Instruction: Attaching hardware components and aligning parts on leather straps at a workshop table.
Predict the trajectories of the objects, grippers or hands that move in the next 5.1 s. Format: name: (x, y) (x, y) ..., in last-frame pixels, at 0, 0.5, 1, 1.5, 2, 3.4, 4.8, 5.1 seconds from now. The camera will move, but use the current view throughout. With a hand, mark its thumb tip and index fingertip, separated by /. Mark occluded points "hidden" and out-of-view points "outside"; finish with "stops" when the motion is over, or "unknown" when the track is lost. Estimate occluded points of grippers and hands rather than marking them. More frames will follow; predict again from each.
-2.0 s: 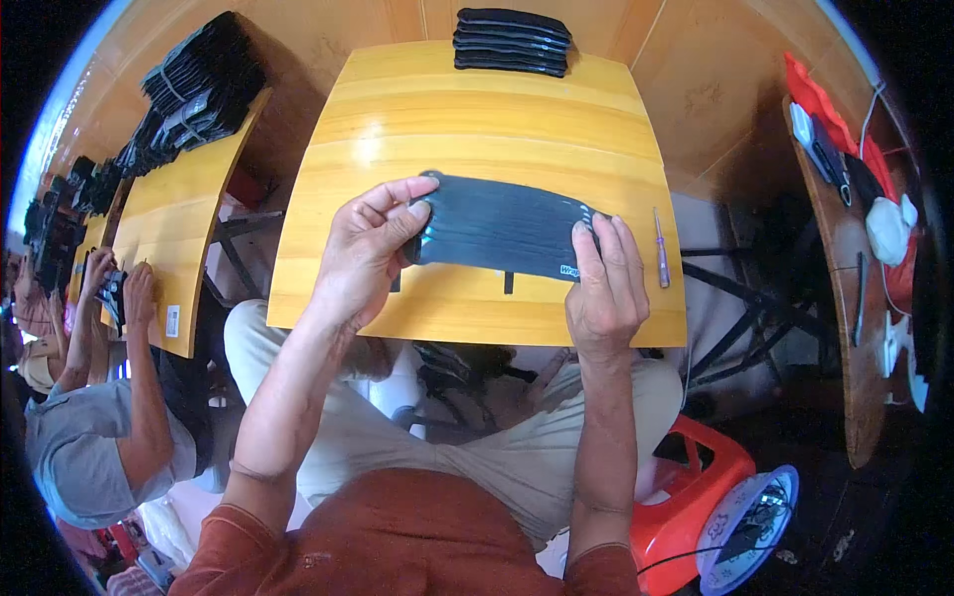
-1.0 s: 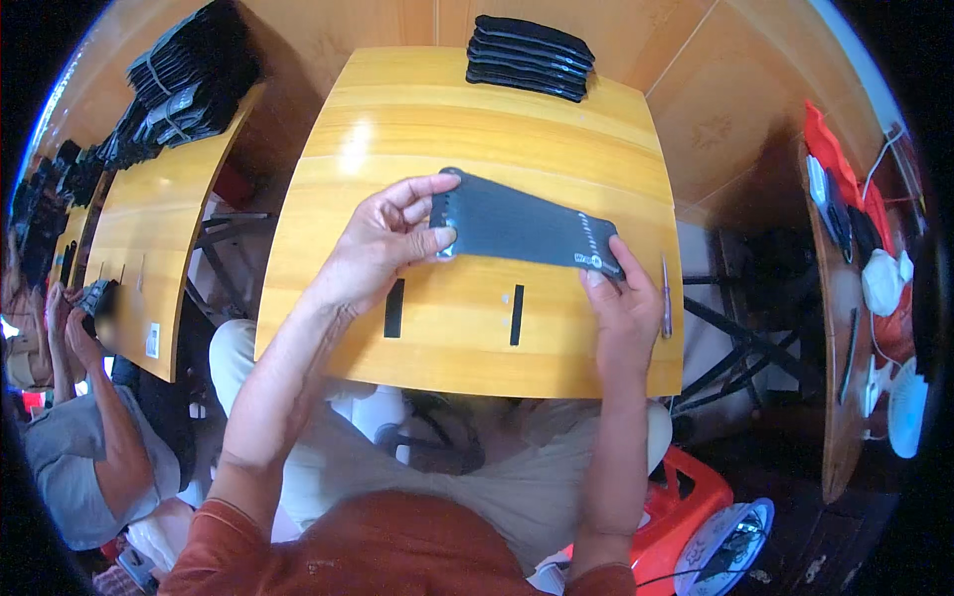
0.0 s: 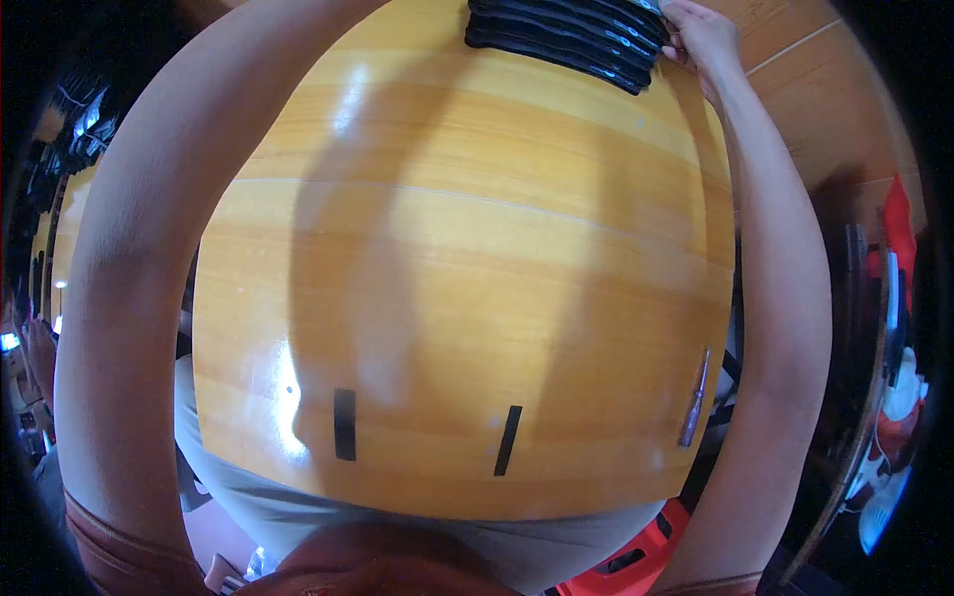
fanned stack of black straps: (596, 3) outside stops
left hand: outside outside (314, 338)/(315, 296) (271, 452)/(266, 446) (313, 429)/(310, 416) (402, 465)/(403, 436) (416, 448)/(415, 427) (413, 423)/(411, 414)
right hand: (663, 2)/(653, 7) (703, 23)/(709, 26) (380, 542)/(370, 531) (441, 421)/(450, 394) (436, 410)/(449, 394) (416, 425)/(418, 403) (415, 426)/(412, 410) (420, 419)/(416, 414)

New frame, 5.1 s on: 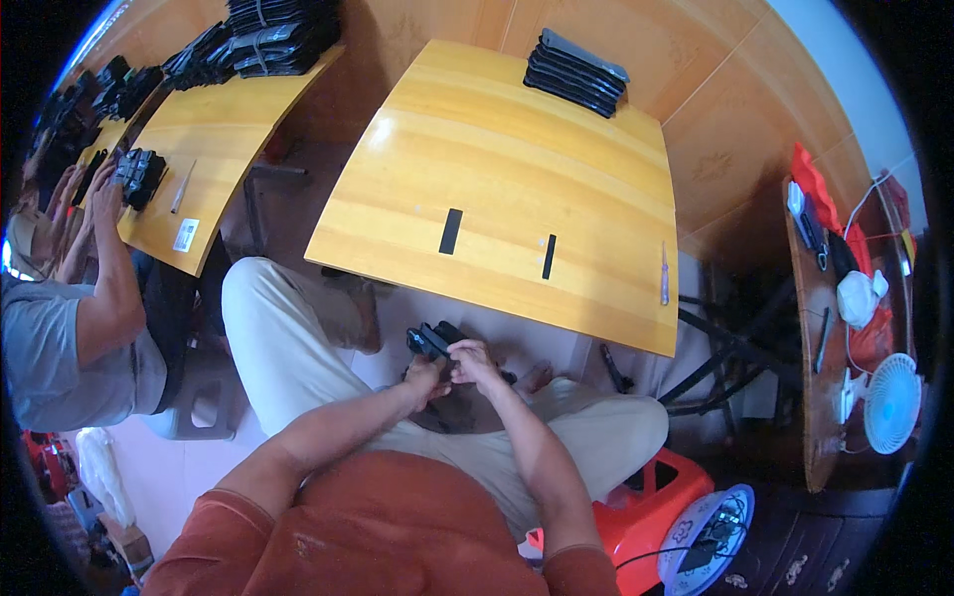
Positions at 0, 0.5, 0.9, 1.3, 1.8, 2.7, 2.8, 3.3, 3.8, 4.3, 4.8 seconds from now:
bundle of black straps: (437, 341) (505, 312) (482, 317) (435, 331) (428, 331) (425, 328) (414, 327) (399, 334) (375, 340) (355, 364) (340, 363)
left hand: (442, 358)/(438, 357) (427, 369)/(416, 355) (429, 370)/(420, 360) (426, 325)/(441, 327) (417, 312)/(420, 313) (413, 299)/(428, 316) (396, 292)/(414, 308) (388, 297)/(396, 308) (357, 296)/(365, 308) (324, 297)/(331, 315) (306, 288)/(313, 309)
right hand: (451, 351)/(446, 350) (532, 307)/(535, 308) (493, 318)/(501, 312) (451, 355)/(452, 346) (455, 359)/(458, 352) (424, 339)/(438, 347) (417, 343)/(435, 351) (404, 352)/(414, 359) (401, 368)/(402, 365) (379, 397)/(374, 372) (377, 415)/(370, 400)

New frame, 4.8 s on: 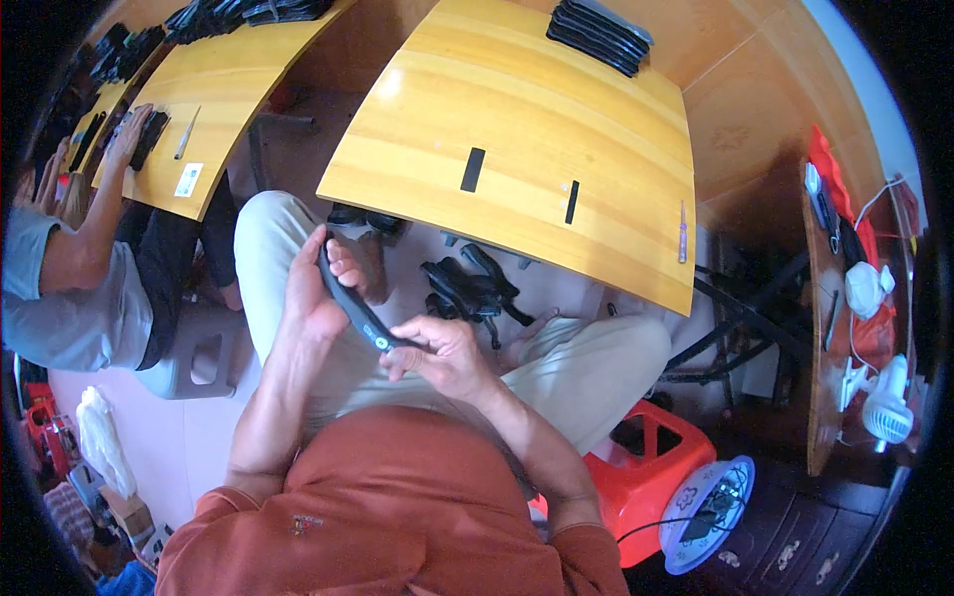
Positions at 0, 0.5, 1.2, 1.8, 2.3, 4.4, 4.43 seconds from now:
bundle of black straps: (353, 304) (400, 218) (425, 162) (499, 96) (496, 93) (478, 89) (478, 89)
small purple-handled screwdriver: (683, 237) (683, 237) (683, 237) (620, 174) (566, 166) (552, 156) (552, 155)
left hand: (319, 226)/(326, 247) (416, 226)/(428, 215) (466, 194)/(472, 184) (542, 133)/(537, 129) (534, 135)/(531, 116) (538, 144)/(531, 119) (537, 143)/(531, 119)
right hand: (390, 359)/(383, 344) (469, 270)/(447, 261) (639, 230)/(648, 228) (618, 184)/(619, 176) (559, 160)/(558, 154) stops

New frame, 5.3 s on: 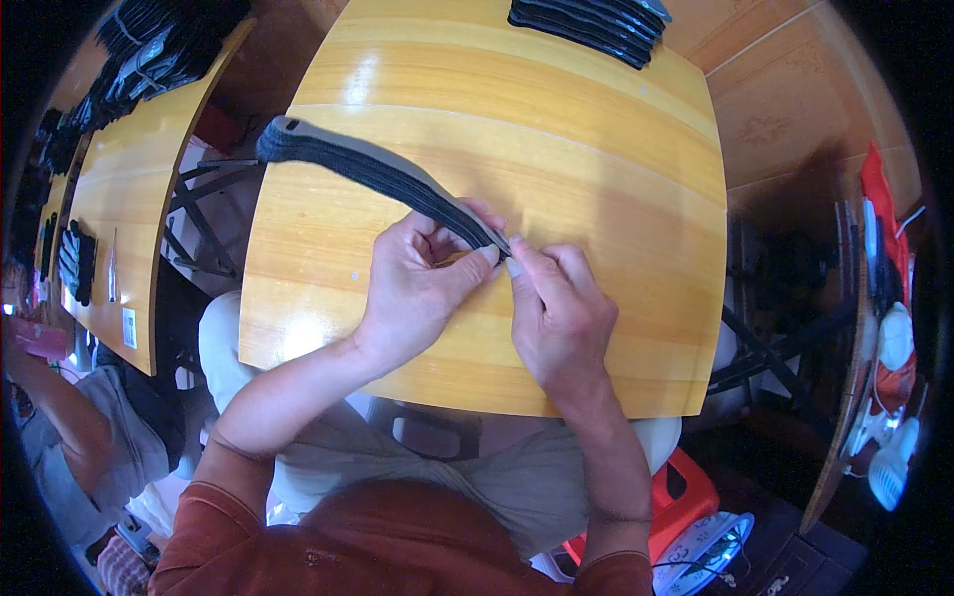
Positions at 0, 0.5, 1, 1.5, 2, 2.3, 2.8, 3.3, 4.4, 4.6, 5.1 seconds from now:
bundle of black straps: (391, 174) (386, 173) (387, 173) (383, 173) (374, 176) (371, 178) (369, 179) (400, 167) (397, 335) (398, 329) (412, 172)
left hand: (487, 248)/(481, 208) (478, 239)/(473, 198) (483, 245)/(477, 204) (480, 243)/(475, 203) (480, 241)/(470, 207) (481, 246)/(471, 212) (479, 252)/(474, 218) (491, 264)/(499, 225) (479, 268)/(477, 231) (480, 268)/(475, 232) (493, 268)/(493, 236)

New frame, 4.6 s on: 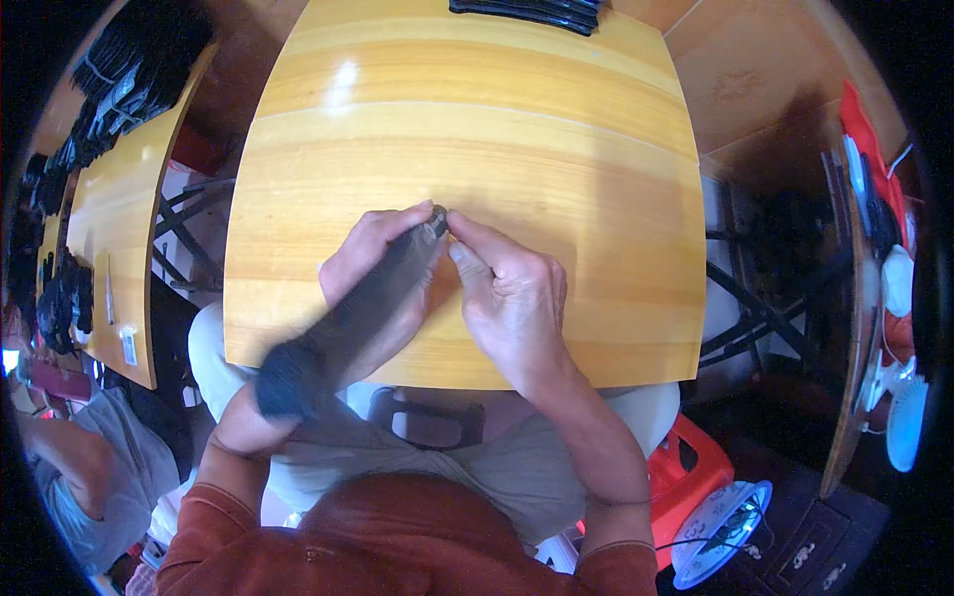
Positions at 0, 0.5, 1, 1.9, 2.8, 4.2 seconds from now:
bundle of black straps: (362, 310) (362, 160) (356, 167) (381, 168) (435, 181) (290, 369)
small purple-handled screwdriver: hidden hidden hidden (495, 272) (518, 279) hidden
left hand: (437, 243)/(427, 208) (450, 242)/(448, 211) (458, 252)/(450, 224) (454, 264)/(455, 230) (469, 300)/(486, 269) (303, 467)/(310, 445)
right hand: (463, 253)/(460, 220) (482, 252)/(474, 227) (487, 258)/(476, 234) (468, 280)/(471, 250) (493, 279)/(497, 258) (596, 40)/(599, 37)

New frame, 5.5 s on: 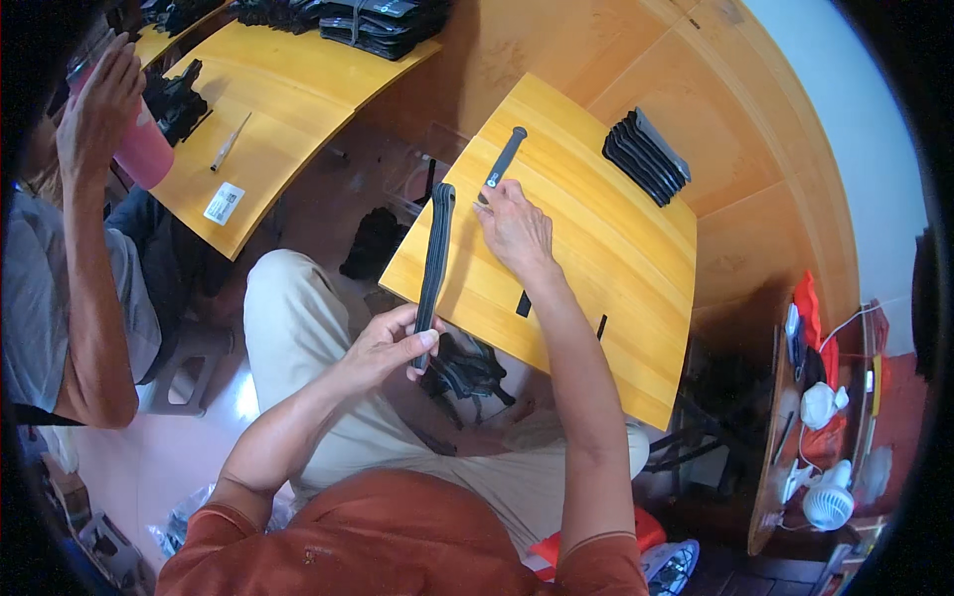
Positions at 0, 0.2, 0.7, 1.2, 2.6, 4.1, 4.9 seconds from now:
bundle of black straps: (435, 265) (429, 266) (418, 282) (418, 315) (414, 318) (420, 324) (452, 334)
left hand: (433, 335)/(442, 330) (436, 337)/(441, 327) (447, 351)/(451, 333) (451, 378)/(461, 353) (465, 386)/(469, 364) (474, 385)/(474, 368) (463, 411)/(471, 392)
right hand: (481, 209)/(489, 193) (494, 226)/(505, 205) (478, 371)/(475, 356) (476, 402)/(471, 387) (483, 402)/(480, 389) (483, 391)/(483, 377) (471, 418)/(471, 402)

